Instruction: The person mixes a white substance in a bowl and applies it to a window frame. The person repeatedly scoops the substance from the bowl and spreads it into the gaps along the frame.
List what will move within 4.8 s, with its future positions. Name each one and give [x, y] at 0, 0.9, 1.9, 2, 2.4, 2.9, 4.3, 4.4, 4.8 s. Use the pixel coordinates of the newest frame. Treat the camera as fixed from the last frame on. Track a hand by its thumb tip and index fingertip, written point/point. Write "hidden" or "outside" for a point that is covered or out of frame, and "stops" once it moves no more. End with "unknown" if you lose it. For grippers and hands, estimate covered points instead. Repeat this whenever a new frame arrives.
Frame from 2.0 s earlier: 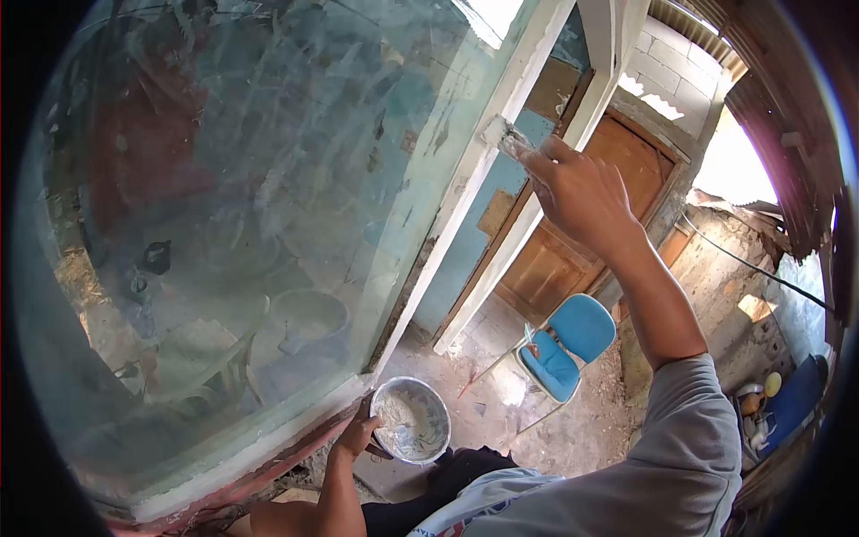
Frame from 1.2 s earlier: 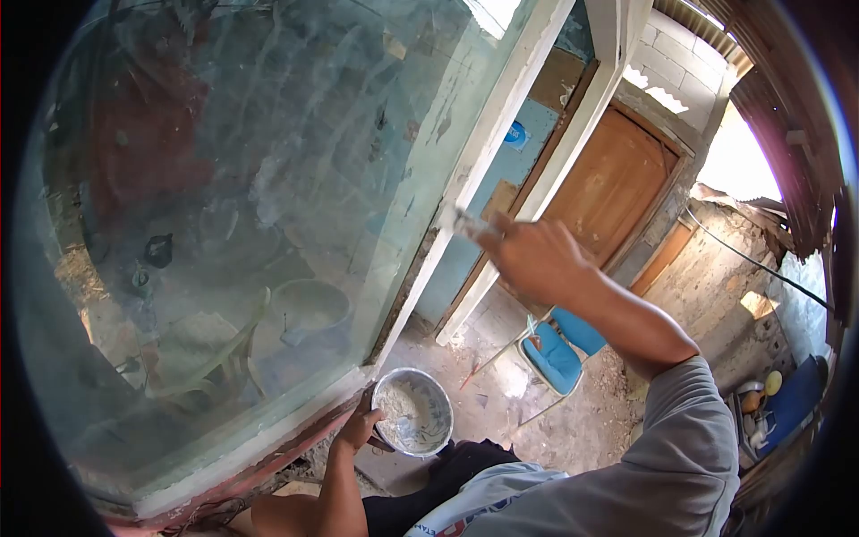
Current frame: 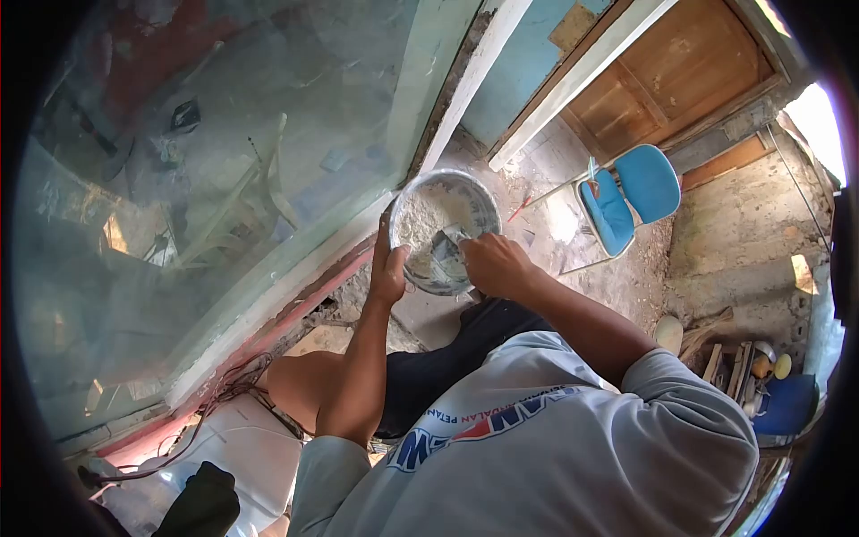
putty knife: [458, 243] [533, 8] outside outside [507, 31] [550, 56] [534, 13] outside outside
left hand: [404, 246]/[395, 206] [403, 240]/[400, 196] [402, 241]/[399, 199] [405, 242]/[402, 202] [403, 241]/[402, 202] [407, 242]/[405, 205] [409, 245]/[408, 209] stops
right hand: [475, 262]/[475, 259] [569, 46]/[552, 25] [575, 35]/[578, 37] [560, 32]/[561, 32] [548, 70]/[539, 55] [568, 95]/[563, 82] [561, 55]/[558, 56] [586, 42]/[581, 37] [587, 36]/[581, 27]

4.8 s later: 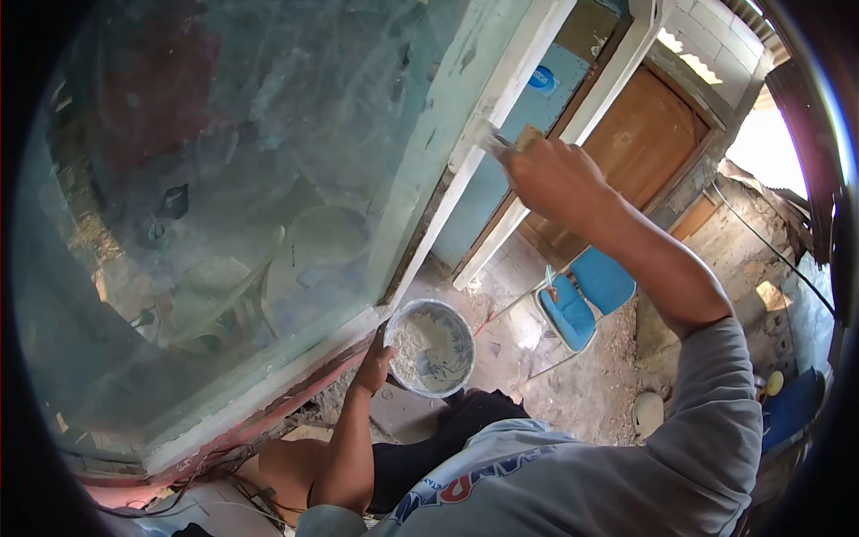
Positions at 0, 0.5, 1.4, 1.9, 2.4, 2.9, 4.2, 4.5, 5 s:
putty knife: [501, 148] [509, 118] [460, 203] [512, 119] [505, 128] [496, 148] [526, 117] [516, 144] [436, 347]
left hand: [394, 351]/[392, 321] [394, 351]/[393, 318] [395, 351]/[393, 319] [396, 350]/[394, 316] [393, 352]/[392, 318] [393, 350]/[392, 317] [393, 353]/[391, 320] [393, 352]/[391, 319] [384, 347]/[377, 312]
right hand: [526, 173]/[522, 166] [527, 139]/[521, 120] [484, 222]/[471, 207] [531, 142]/[525, 130] [517, 147]/[513, 137] [514, 167]/[507, 160] [546, 152]/[537, 128] [542, 182]/[523, 151] [453, 356]/[454, 354]

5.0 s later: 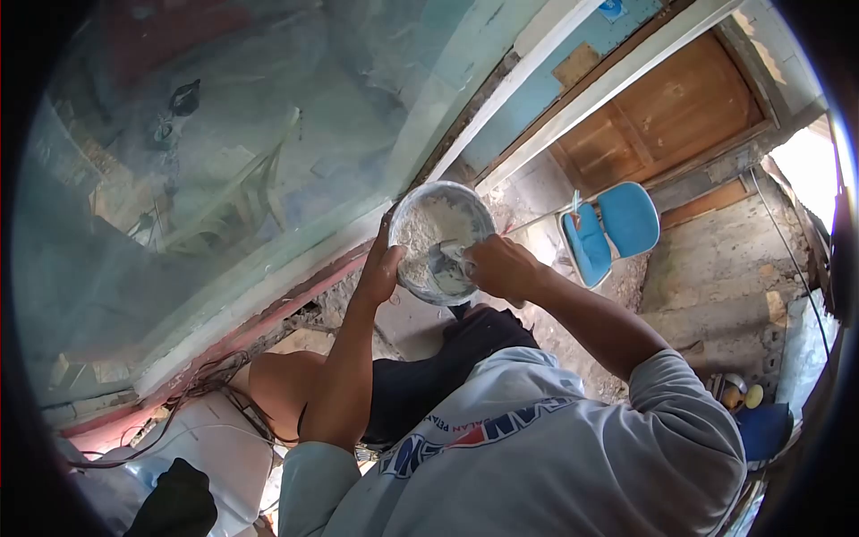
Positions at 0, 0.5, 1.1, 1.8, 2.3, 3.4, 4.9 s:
round bowl of white putty: [442, 242] [441, 241] [436, 221] [440, 225] [438, 228] [442, 233] [440, 238]
putty knife: [460, 256] [444, 268] [602, 97] [621, 19] [596, 43] outside [506, 117]
right hand: [478, 269]/[478, 267] [454, 278]/[455, 276] [615, 139]/[613, 101] [638, 56]/[628, 26] [612, 79]/[601, 58] [658, 13]/outside [532, 139]/[521, 120]

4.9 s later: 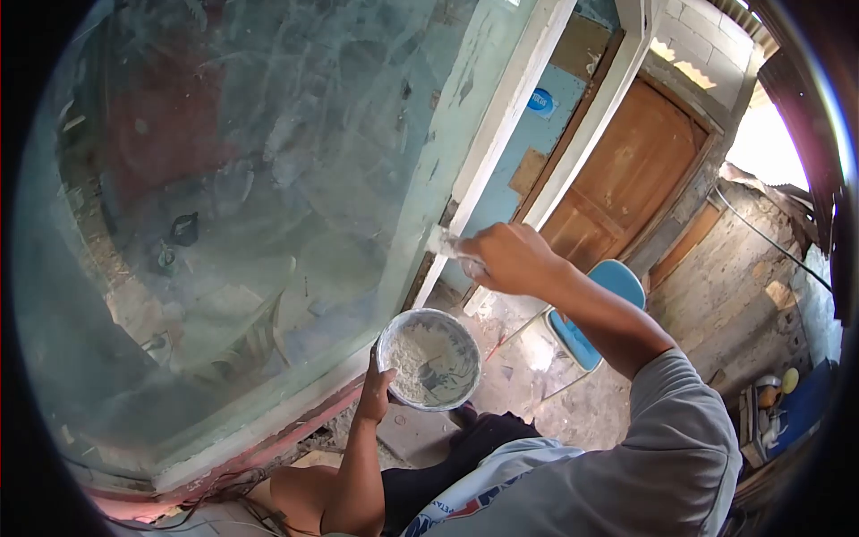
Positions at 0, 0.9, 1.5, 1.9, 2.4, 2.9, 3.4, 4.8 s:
putty knife: [459, 251] [491, 227] [478, 219] [471, 217] [511, 275] [440, 368] [434, 369] [469, 229]
right hand: [482, 264]/[472, 250] [508, 247]/[493, 230] [501, 245]/[493, 238] [488, 236]/[482, 226] [521, 285]/[509, 265] [452, 378]/[443, 366] [444, 379]/[439, 367] [476, 236]/[487, 230]

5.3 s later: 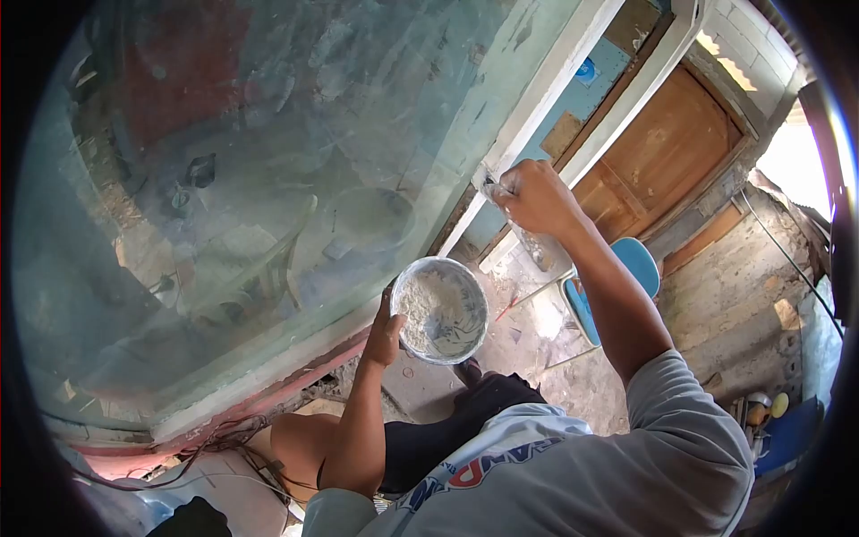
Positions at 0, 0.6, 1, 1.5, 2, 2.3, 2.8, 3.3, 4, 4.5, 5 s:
putty knife: [502, 196] [509, 190] [510, 182] [520, 169] [502, 201] [512, 187] [507, 182] [510, 200] [543, 163] [522, 185] [507, 199]
right hand: [500, 197]/[512, 196] [508, 193]/[522, 195] [511, 185]/[527, 186] [523, 170]/[536, 168] [506, 208]/[503, 196] [512, 186]/[515, 186] [511, 188]/[508, 177] [513, 200]/[522, 200] [537, 163]/[537, 161] [516, 180]/[521, 181] [504, 199]/[507, 195]

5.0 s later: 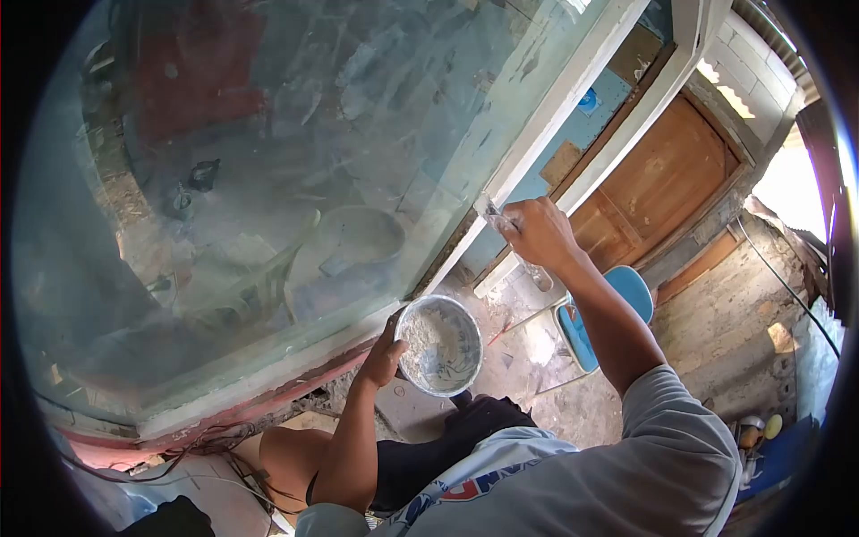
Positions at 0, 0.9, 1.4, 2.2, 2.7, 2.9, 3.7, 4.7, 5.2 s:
putty knife: [506, 226] [511, 217] [521, 204] [530, 201] [521, 212] [541, 189] [556, 187] [600, 148] [550, 175]
right hand: [503, 225]/[506, 221] [508, 220]/[511, 217] [526, 210]/[517, 201] [530, 203]/[535, 205] [514, 209]/[519, 209] [536, 186]/[533, 185] [548, 179]/[544, 181] [594, 137]/[597, 146] [549, 172]/[546, 164]

